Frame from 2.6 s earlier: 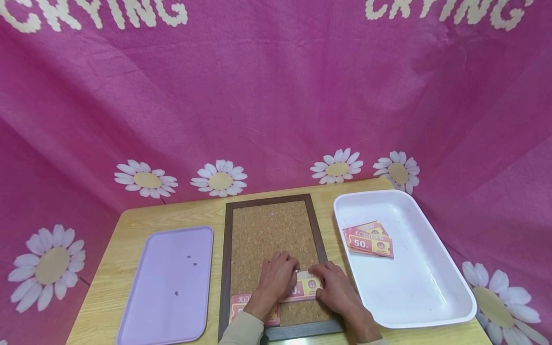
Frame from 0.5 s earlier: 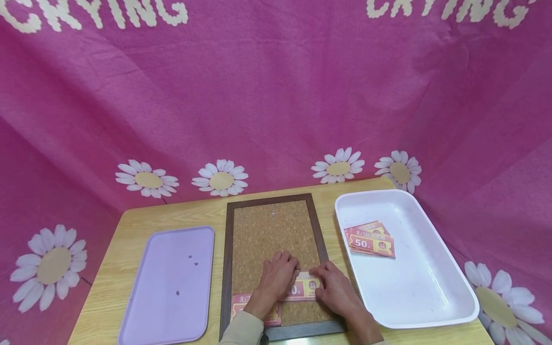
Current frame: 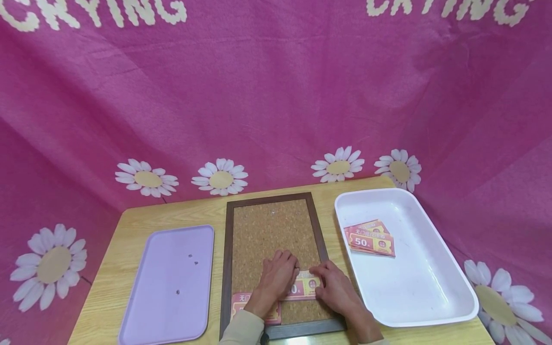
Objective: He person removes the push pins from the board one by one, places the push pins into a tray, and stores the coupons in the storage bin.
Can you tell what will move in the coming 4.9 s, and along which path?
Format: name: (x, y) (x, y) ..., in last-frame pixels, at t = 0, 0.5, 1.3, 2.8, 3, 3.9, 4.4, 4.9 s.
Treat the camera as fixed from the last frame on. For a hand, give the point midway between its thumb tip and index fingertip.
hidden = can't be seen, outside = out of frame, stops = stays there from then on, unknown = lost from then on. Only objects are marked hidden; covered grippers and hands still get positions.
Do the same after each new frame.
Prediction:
pink and yellow 50 coupon: (298, 286) (297, 286) (298, 285) (314, 269) (319, 266) (334, 256) (340, 249) (346, 243)
left hand: (300, 263) (300, 263) (296, 264) (257, 265) (251, 266) (223, 269) (212, 266) (201, 261)
right hand: (316, 275) (316, 275) (316, 274) (325, 260) (330, 257) (344, 245) (350, 238) (357, 232)

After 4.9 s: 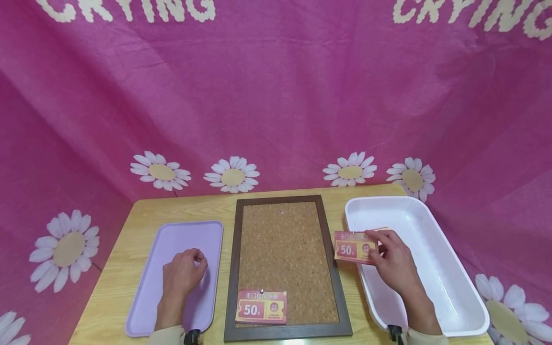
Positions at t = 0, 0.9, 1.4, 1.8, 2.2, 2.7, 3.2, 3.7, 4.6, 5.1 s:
pink and yellow 50 coupon: (356, 247) (370, 233) (380, 229) (380, 231) (379, 233) (377, 237) stops
left hand: (210, 256) (198, 261) (196, 267) (196, 270) (195, 270) (194, 271) (195, 271) (194, 270) (203, 265) (214, 268)
right hand: (368, 237) (385, 225) (397, 224) (396, 226) (393, 228) (390, 233) (389, 236) (389, 238) (380, 232) (373, 232)

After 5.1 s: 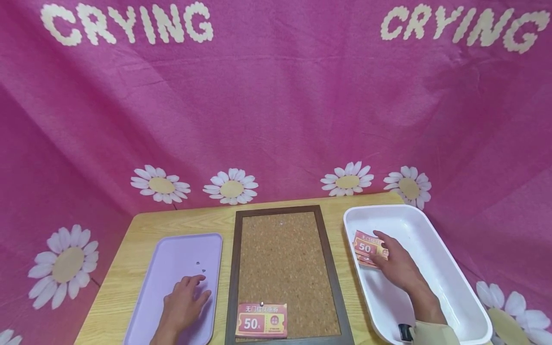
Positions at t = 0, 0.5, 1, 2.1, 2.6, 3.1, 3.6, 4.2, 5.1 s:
left hand: (213, 280) (224, 282) (230, 283) (246, 285) (249, 286) (254, 288) (259, 291) (265, 294) (268, 298)
right hand: (371, 240) (362, 241) (357, 239) (329, 253) (317, 262) (306, 272) (296, 281) (289, 292) (283, 300)

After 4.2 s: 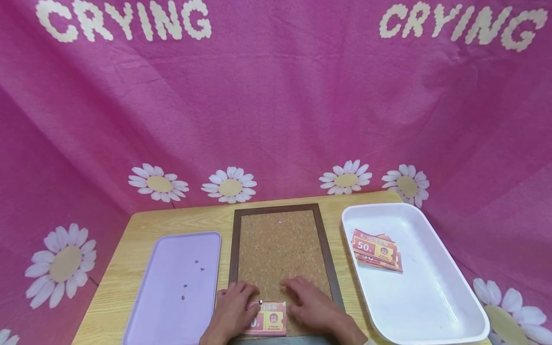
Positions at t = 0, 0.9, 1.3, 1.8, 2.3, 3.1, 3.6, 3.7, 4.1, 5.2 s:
right hand: (288, 290) (282, 298) (282, 299) (282, 300) (281, 301) stops

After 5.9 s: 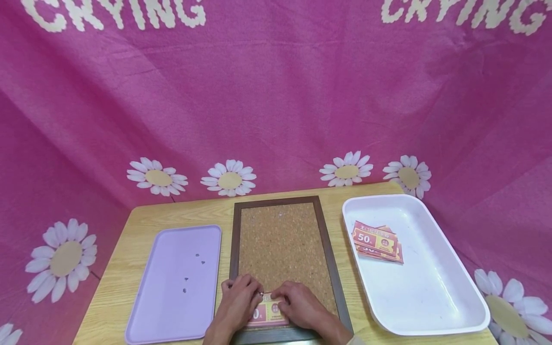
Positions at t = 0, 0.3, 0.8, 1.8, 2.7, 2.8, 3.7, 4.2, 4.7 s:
pink and yellow 50 coupon: (262, 310) (262, 310) (263, 310) (263, 310) (264, 306) (265, 307) (283, 292) (297, 281) (317, 268)
left hand: (266, 288) (266, 287) (266, 287) (266, 286) (267, 284) (266, 283) (246, 280) (237, 279) (226, 279)
right hand: (279, 295) (279, 295) (279, 295) (280, 294) (280, 293) (280, 292) (297, 280) (311, 271) (332, 260)

